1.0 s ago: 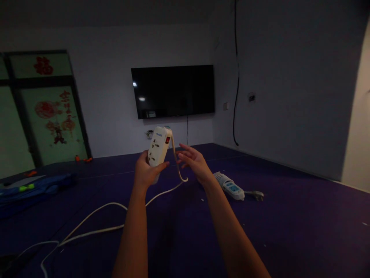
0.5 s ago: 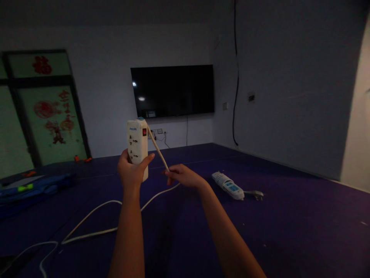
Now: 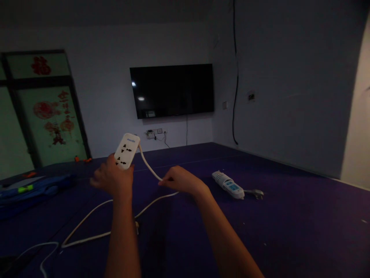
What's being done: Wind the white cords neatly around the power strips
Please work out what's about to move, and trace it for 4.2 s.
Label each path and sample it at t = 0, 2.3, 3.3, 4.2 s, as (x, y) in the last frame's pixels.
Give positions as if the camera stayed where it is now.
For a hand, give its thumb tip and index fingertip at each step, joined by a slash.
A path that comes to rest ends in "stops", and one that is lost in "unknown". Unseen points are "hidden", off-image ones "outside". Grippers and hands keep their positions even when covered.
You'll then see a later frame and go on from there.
white Philips power strip with cord: (125, 155) (162, 152) (134, 160) (172, 175)
left hand: (132, 164)/(117, 157) (161, 168)/(152, 149) (128, 168)/(124, 160) (165, 174)/(176, 168)
right hand: (159, 185)/(167, 192) (171, 159)/(169, 167) (160, 179)/(161, 185) (179, 164)/(179, 163)

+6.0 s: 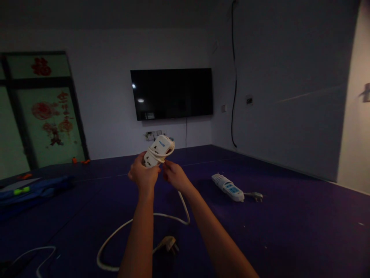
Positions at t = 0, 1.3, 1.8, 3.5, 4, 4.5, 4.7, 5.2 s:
white Philips power strip with cord: (156, 154) (156, 168) (179, 176) (156, 152) (141, 156) (141, 158) (149, 157) (170, 172)
left hand: (156, 165)/(145, 152) (150, 175)/(158, 159) (166, 175)/(182, 164) (158, 164)/(146, 149) (141, 163)/(130, 154) (139, 167)/(131, 155) (144, 167)/(140, 153) (161, 174)/(174, 165)
right hand: (163, 167)/(157, 169) (168, 166)/(169, 169) (188, 157)/(185, 161) (164, 163)/(160, 164) (154, 178)/(154, 184) (163, 173)/(163, 176) (166, 169)/(165, 171) (174, 166)/(178, 165)

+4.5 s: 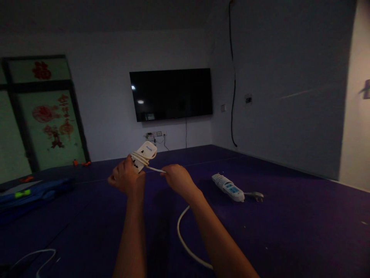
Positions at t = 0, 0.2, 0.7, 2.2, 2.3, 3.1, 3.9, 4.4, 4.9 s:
white Philips power strip with cord: (140, 159) (148, 158) (169, 173) (141, 154) (139, 154) (145, 161) (196, 186) (189, 179) (172, 157)
left hand: (138, 169)/(130, 156) (143, 168)/(138, 155) (160, 175)/(173, 166) unknown
right hand: (162, 174)/(162, 177) (165, 170)/(164, 172) (172, 167)/(177, 166) (160, 179)/(162, 185) (160, 182)/(158, 185) (169, 165)/(166, 164) (197, 154)/(194, 155) (184, 158)/(181, 162) (175, 159)/(173, 162)

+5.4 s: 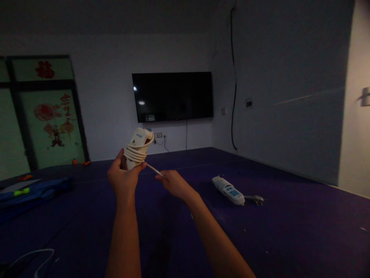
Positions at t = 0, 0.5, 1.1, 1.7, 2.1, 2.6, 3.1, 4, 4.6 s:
white Philips power strip with cord: (136, 151) (146, 150) (164, 160) (187, 187) (200, 199) (200, 179) (173, 152) (180, 150) (177, 153)
left hand: (146, 161)/(123, 149) (149, 161)/(134, 146) (157, 170)/(158, 151) (170, 184)/(188, 172) (181, 198)/(202, 168) (190, 193)/(188, 148) (175, 168)/(157, 140) (181, 164)/(173, 148) (183, 172)/(163, 147)
right hand: (157, 177)/(160, 185) (165, 172)/(167, 178) (170, 170)/(174, 171) (182, 174)/(190, 171) (194, 178)/(198, 172) (195, 164)/(190, 164) (177, 174)/(173, 176) (176, 157)/(177, 158) (179, 160)/(179, 159)

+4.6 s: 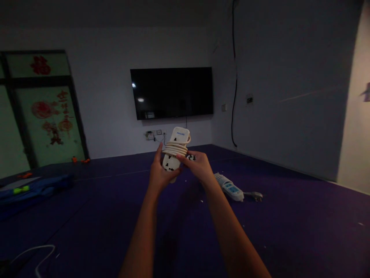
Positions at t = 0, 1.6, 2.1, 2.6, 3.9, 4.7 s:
white Philips power strip with cord: (176, 150) (181, 157) (200, 178) (208, 188) stops
left hand: (181, 169)/(161, 144) (195, 170)/(167, 156) (184, 174)/(160, 156) (181, 172)/(160, 155) stops
right hand: (177, 157)/(178, 156) (178, 166)/(192, 148) (200, 180)/(205, 170) (208, 191)/(213, 182) (206, 186)/(215, 180) (207, 186)/(218, 175)

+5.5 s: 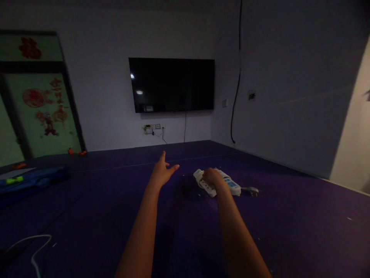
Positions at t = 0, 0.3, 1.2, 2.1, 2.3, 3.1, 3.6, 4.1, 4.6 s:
left hand: (178, 166)/(163, 152) (179, 166)/(164, 152) (180, 167)/(166, 153) (179, 165)/(167, 155) (174, 154)/(165, 151) (159, 152)/(161, 143) (157, 149)/(158, 139) (158, 149)/(160, 139) (163, 148)/(163, 151)
right hand: (205, 178)/(203, 178) (205, 186)/(204, 178) (202, 187)/(202, 179) (195, 176)/(200, 175) (196, 154)/(197, 153) (163, 152)/(159, 145) (162, 150)/(158, 141) (162, 150)/(158, 142) (165, 153)/(161, 157)

